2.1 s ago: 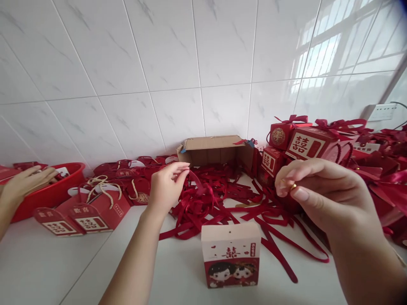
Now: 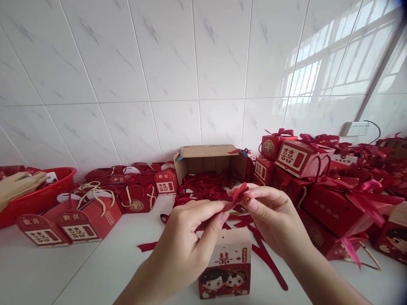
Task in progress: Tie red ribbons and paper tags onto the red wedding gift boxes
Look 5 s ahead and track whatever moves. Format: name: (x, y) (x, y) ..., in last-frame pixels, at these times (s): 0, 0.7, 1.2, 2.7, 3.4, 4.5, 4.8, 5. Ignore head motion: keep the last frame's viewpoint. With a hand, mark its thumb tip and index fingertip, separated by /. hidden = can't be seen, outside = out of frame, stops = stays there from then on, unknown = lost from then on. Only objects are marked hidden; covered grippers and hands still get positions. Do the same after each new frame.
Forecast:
red and cream gift box with cartoon couple: (226, 266) (226, 266) (226, 265) (232, 224) (234, 224) (231, 221) (234, 217) (237, 219)
short red ribbon strap: (237, 197) (241, 205) (316, 283) (235, 218) (233, 212) (205, 247) (205, 229) (208, 230)
small gold fastener: (245, 202) (244, 204) (337, 244) hidden hidden hidden (234, 232) (237, 233)
left hand: (227, 215)/(237, 220) (227, 223)/(236, 233) (218, 259)/(226, 199) (227, 208)/(230, 208) (226, 210)/(233, 212) (207, 217)/(225, 224) (219, 218)/(229, 220) (222, 216)/(229, 219)
right hand: (246, 203)/(249, 197) (243, 208)/(248, 196) (376, 269)/(394, 276) (234, 216)/(236, 215) (241, 209)/(257, 174) (245, 237)/(244, 256) (249, 233)/(252, 246) (246, 236)/(255, 244)

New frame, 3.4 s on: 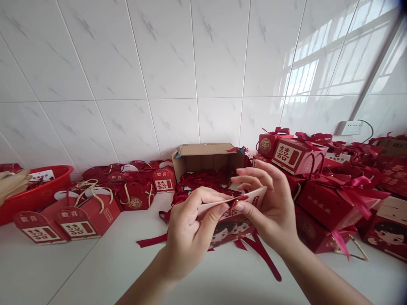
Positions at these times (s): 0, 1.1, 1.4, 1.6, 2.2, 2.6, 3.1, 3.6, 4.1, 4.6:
red and cream gift box with cartoon couple: (230, 217) (227, 214) (231, 210) (233, 212) (233, 203) (237, 200) (237, 200) (239, 217) (231, 222) (224, 231)
short red ribbon strap: (229, 206) (202, 238) (203, 222) (205, 223) (221, 250) (220, 248) (224, 233) (217, 206) (216, 194) (211, 194)
left hand: (223, 204)/(229, 206) (204, 211)/(221, 217) (216, 211)/(225, 214) (218, 210)/(226, 212) (220, 238)/(241, 240) (214, 228)/(245, 215) (218, 244)/(248, 216) (223, 210)/(232, 208) (218, 200)/(221, 202) (216, 201)/(217, 203)
right hand: (237, 203)/(252, 170) (240, 229)/(239, 246) (243, 225)/(246, 237) (241, 227)/(249, 234) (248, 225)/(256, 236) (250, 230)/(259, 246) (252, 222)/(264, 233) (237, 211)/(253, 213) (226, 205)/(231, 186) (218, 206)/(220, 192)

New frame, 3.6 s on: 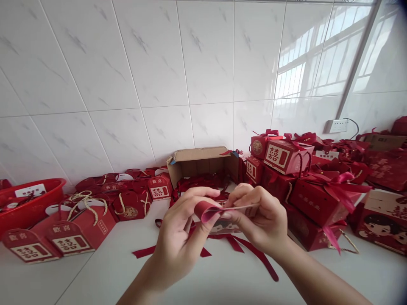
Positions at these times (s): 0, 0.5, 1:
red and cream gift box with cartoon couple: (226, 219) (220, 225) (215, 235)
short red ribbon strap: (206, 211) (206, 198) (202, 199)
left hand: (212, 214)/(220, 212) (209, 204)/(212, 207) (207, 206)/(209, 207)
right hand: (225, 214)/(239, 215) (216, 209)/(220, 190) (209, 211)/(211, 196)

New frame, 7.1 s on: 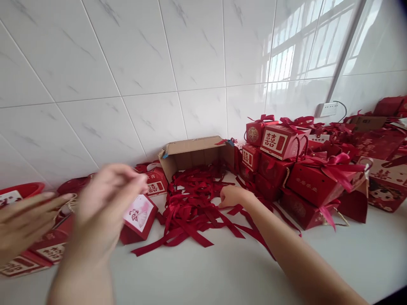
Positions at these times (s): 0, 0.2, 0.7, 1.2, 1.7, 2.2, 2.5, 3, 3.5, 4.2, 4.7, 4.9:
pile of red ribbons: (194, 210) (194, 210) (196, 207) (205, 210) (205, 205) (226, 222) (228, 228) (215, 212) (219, 218) (222, 224) stops
left hand: (150, 181)/(146, 181) (177, 207)/(168, 204) (167, 194)/(164, 198) (183, 221)/(180, 198) (231, 225)/(231, 217) (264, 277)/(261, 262) (276, 300)/(271, 275) (210, 211)/(202, 218) (214, 215)/(220, 202) (225, 228)/(214, 228) (226, 230)/(215, 228) (225, 230)/(214, 224)
right hand: (220, 205)/(222, 202) (207, 208)/(209, 202) (226, 169)/(226, 172) (229, 179)/(225, 180) (225, 191)/(226, 187) (222, 190)/(222, 186) (212, 209)/(211, 200) (234, 196)/(236, 193) (235, 232)/(226, 224) (221, 190)/(222, 185) stops

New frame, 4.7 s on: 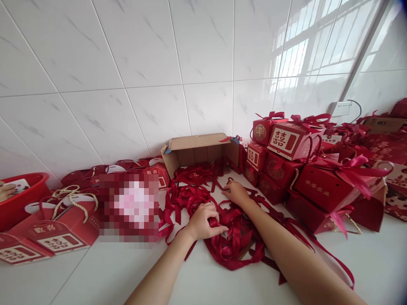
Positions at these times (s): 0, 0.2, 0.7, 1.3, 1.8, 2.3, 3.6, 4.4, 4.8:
pile of red ribbons: (226, 224) (226, 223) (223, 215) (233, 254) stops
red gift box with pink panel: (131, 205) (131, 205) (131, 205) (131, 205) (131, 205) (131, 205) (136, 195) (214, 194) (221, 196)
short red ribbon strap: hidden hidden (225, 155) (241, 271) (212, 272) (218, 278) (235, 260) (193, 229) (201, 213)
small gold fastener: hidden hidden hidden hidden hidden hidden hidden (221, 187) (222, 177)
left hand: (228, 230)/(217, 227) (227, 230)/(216, 223) (202, 184)/(199, 178) (210, 202)/(213, 172) (208, 216)/(234, 223) (219, 221)/(220, 228) (137, 179)/(132, 176) (195, 173)/(187, 170) (202, 179)/(193, 181)
right hand: (222, 191)/(223, 186) (223, 188)/(224, 184) (244, 149)/(238, 150) (250, 221)/(238, 234) (255, 239)/(227, 254) (235, 242)/(220, 238) (261, 200)/(269, 207) (224, 193)/(225, 199) (229, 184)/(228, 190)

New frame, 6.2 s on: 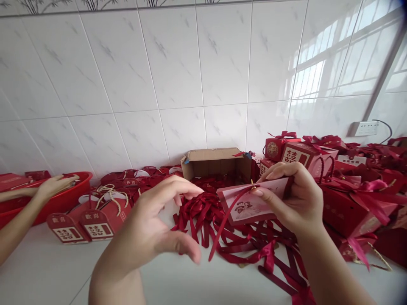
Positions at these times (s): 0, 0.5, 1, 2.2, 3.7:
red gift box with pink panel: (253, 202) (236, 218) (238, 214) (244, 203) (234, 213)
short red ribbon strap: (225, 219) (208, 201) (214, 215) (226, 236) (222, 186)
small gold fastener: (252, 184) (233, 208) hidden (241, 218) hidden
left hand: (209, 257)/(203, 202) (189, 192)/(192, 185) (210, 208)/(224, 204) (221, 219)/(237, 220) (225, 193)/(229, 193)
right hand: (253, 190)/(271, 184) (236, 213)/(250, 204) (236, 226)/(246, 221) (254, 220)/(262, 240) (232, 198)/(249, 192)

